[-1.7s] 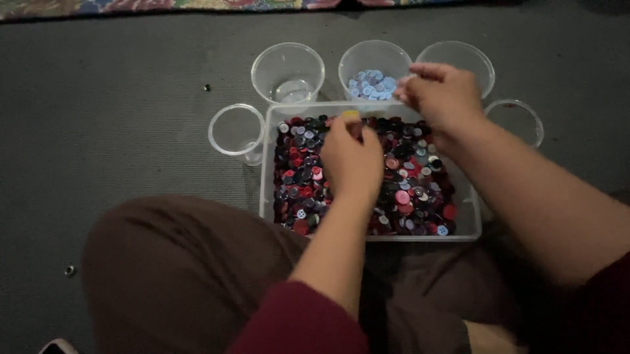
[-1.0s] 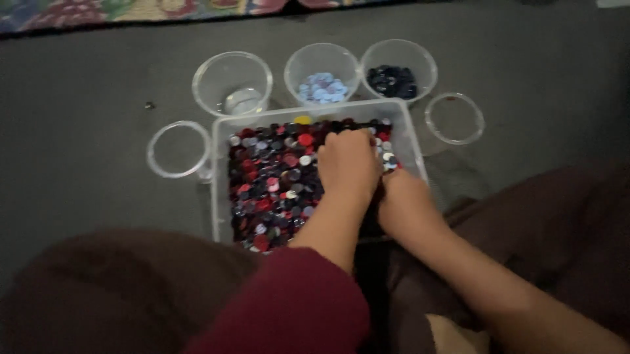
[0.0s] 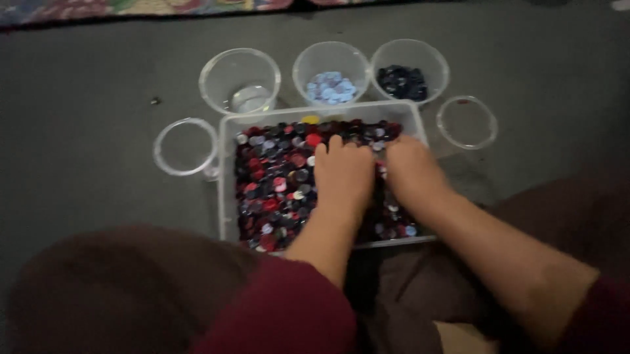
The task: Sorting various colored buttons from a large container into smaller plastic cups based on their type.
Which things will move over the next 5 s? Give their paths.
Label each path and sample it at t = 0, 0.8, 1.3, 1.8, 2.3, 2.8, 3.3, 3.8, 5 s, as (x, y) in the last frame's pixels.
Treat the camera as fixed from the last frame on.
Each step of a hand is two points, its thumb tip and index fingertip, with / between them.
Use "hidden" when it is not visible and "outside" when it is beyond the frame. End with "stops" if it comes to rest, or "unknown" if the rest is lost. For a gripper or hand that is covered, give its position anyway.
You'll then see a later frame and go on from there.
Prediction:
left hand: (363, 158)/(361, 161) (344, 183)/(342, 187) (323, 175)/(329, 177) (334, 134)/(332, 141) (334, 146)/(331, 138) (331, 174)/(329, 165) (295, 177)/(269, 159) (312, 170)/(308, 158) (348, 194)/(298, 164)
right hand: (393, 164)/(393, 161) (383, 161)/(393, 164) (374, 154)/(368, 152) (370, 172)/(365, 168) (381, 165)/(383, 153) (364, 149)/(366, 146) (366, 129)/(371, 134) (366, 179)/(361, 162) (323, 195)/(350, 189)

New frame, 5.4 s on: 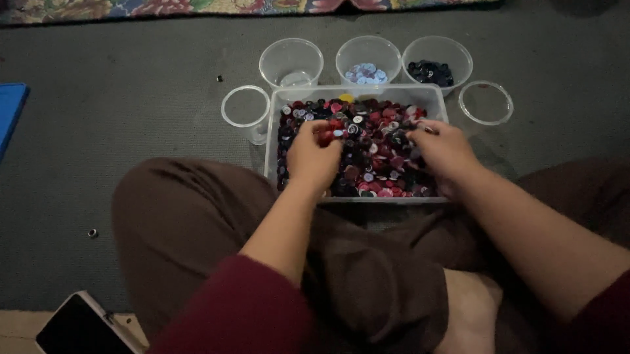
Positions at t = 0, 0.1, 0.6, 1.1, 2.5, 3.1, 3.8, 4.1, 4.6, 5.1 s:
light blue button: (338, 134) (338, 134) (338, 134) (336, 140) (356, 65) hidden hidden hidden hidden hidden
light blue button: hidden hidden hidden hidden hidden hidden hidden (376, 150) (398, 141) (391, 76)
left hand: (336, 146)/(331, 129) (333, 148)/(332, 133) (334, 157)/(329, 154) (337, 150)/(334, 143) (357, 73)/(346, 76) (331, 146)/(329, 144) (354, 154)/(350, 147) (370, 157)/(368, 149) (360, 154)/(358, 156) (360, 159)/(357, 155)
right hand: (400, 135)/(406, 129) (401, 153)/(399, 137) (383, 161)/(385, 142) (349, 148)/(347, 137) (392, 137)/(395, 128) (401, 140)/(398, 128) (382, 160)/(381, 150) (381, 154)/(384, 153) (402, 149)/(401, 151) (389, 80)/(392, 76)

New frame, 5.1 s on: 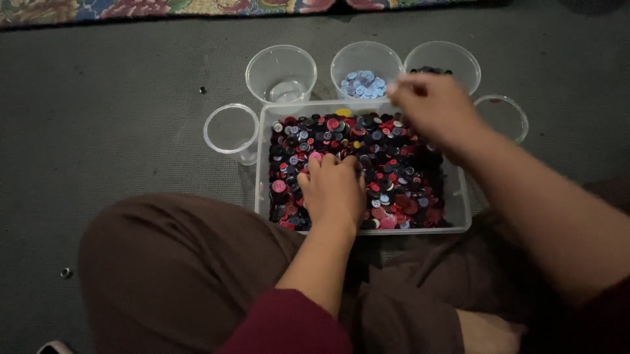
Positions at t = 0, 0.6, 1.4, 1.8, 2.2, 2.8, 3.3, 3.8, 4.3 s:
light blue button: hidden (401, 180) (391, 123) hidden hidden hidden hidden hidden hidden
left hand: (359, 178)/(356, 172) (362, 175)/(357, 177) (351, 169)/(352, 164) (355, 166)/(355, 165) (362, 129)/(345, 146) (366, 193)/(369, 190) (357, 189)/(349, 185) (364, 194)/(363, 190) (360, 180)/(360, 179)
right hand: (389, 94)/(391, 87) (409, 183)/(405, 176) (395, 126)/(396, 122) (396, 91)/(400, 91) (405, 121)/(399, 114) (401, 187)/(386, 185) (400, 200)/(391, 193) (391, 202)/(388, 195) (398, 182)/(399, 176)

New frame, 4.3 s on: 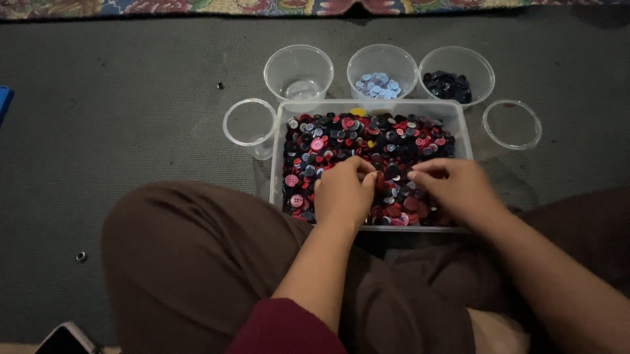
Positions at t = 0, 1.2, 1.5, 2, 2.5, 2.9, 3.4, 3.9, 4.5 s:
light blue button: hidden hidden hidden hidden (347, 134) (347, 134) (351, 139) (338, 143) (347, 149)
light blue button: (411, 175) (401, 151) hidden hidden hidden hidden hidden hidden hidden
left hand: (372, 178)/(372, 177) (366, 167)/(365, 167) (367, 173)/(366, 173) (387, 87)/(372, 83) (343, 173)/(345, 160) (345, 154)/(341, 145) (347, 147)/(344, 142) (336, 150)/(336, 153) (342, 154)/(344, 160)
right hand: (409, 182)/(410, 177) (404, 153)/(410, 163) (417, 90)/(408, 112) (412, 170)/(405, 160) (404, 187)/(389, 169) (405, 183)/(396, 171) (386, 193)/(378, 183) (369, 181)/(369, 169) (388, 176)/(385, 173)

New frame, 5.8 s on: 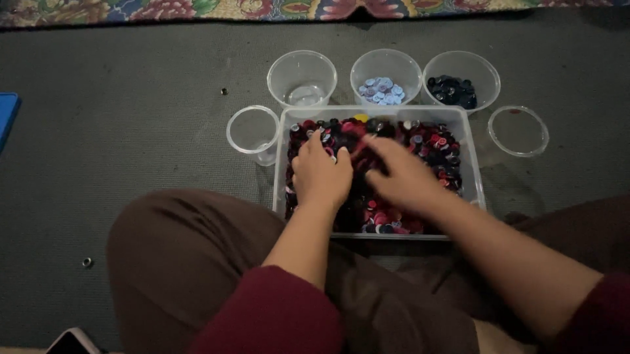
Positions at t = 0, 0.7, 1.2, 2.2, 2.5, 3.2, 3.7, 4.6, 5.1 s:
left hand: (342, 151)/(316, 136) (352, 159)/(357, 148) (334, 172)/(324, 176) (379, 174)/(371, 168) (371, 174)/(365, 175) (374, 171)/(368, 174) (358, 160)/(352, 153) (353, 159)/(348, 166) (390, 183)/(382, 173)
right hand: (372, 176)/(366, 139) (431, 188)/(400, 192) (423, 187)/(409, 184) (407, 140)/(411, 143) (402, 102)/(408, 94) (391, 151)/(393, 148) (388, 152)/(386, 147) (396, 194)/(395, 182) (406, 190)/(409, 177)

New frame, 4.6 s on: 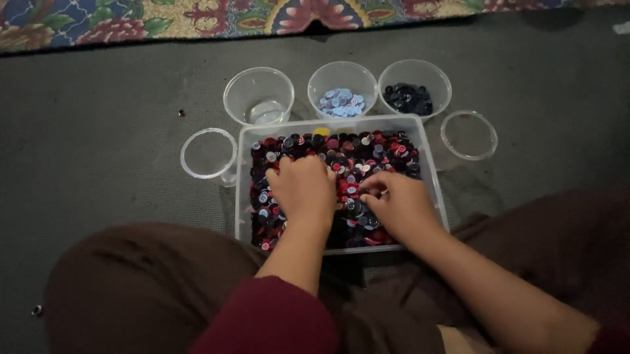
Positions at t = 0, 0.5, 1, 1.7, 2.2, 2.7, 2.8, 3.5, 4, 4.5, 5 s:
left hand: (322, 170)/(318, 177) (359, 193)/(351, 183) (341, 189)/(339, 183) (357, 190)/(355, 187) (348, 184)/(341, 178) (340, 189)/(333, 187) (344, 181)/(342, 182) (351, 178)/(346, 170) (341, 180)/(340, 179) (346, 120)/(343, 115) (294, 184)/(285, 177)
right hand: (366, 203)/(366, 191) (377, 198)/(378, 185) (392, 187)/(389, 167) (396, 180)/(385, 172) (390, 184)/(386, 176) (373, 101)/(378, 91) (381, 110)/(382, 101) (360, 182)/(355, 176) (368, 140)/(369, 146) (368, 161)/(372, 157) (338, 198)/(316, 190)

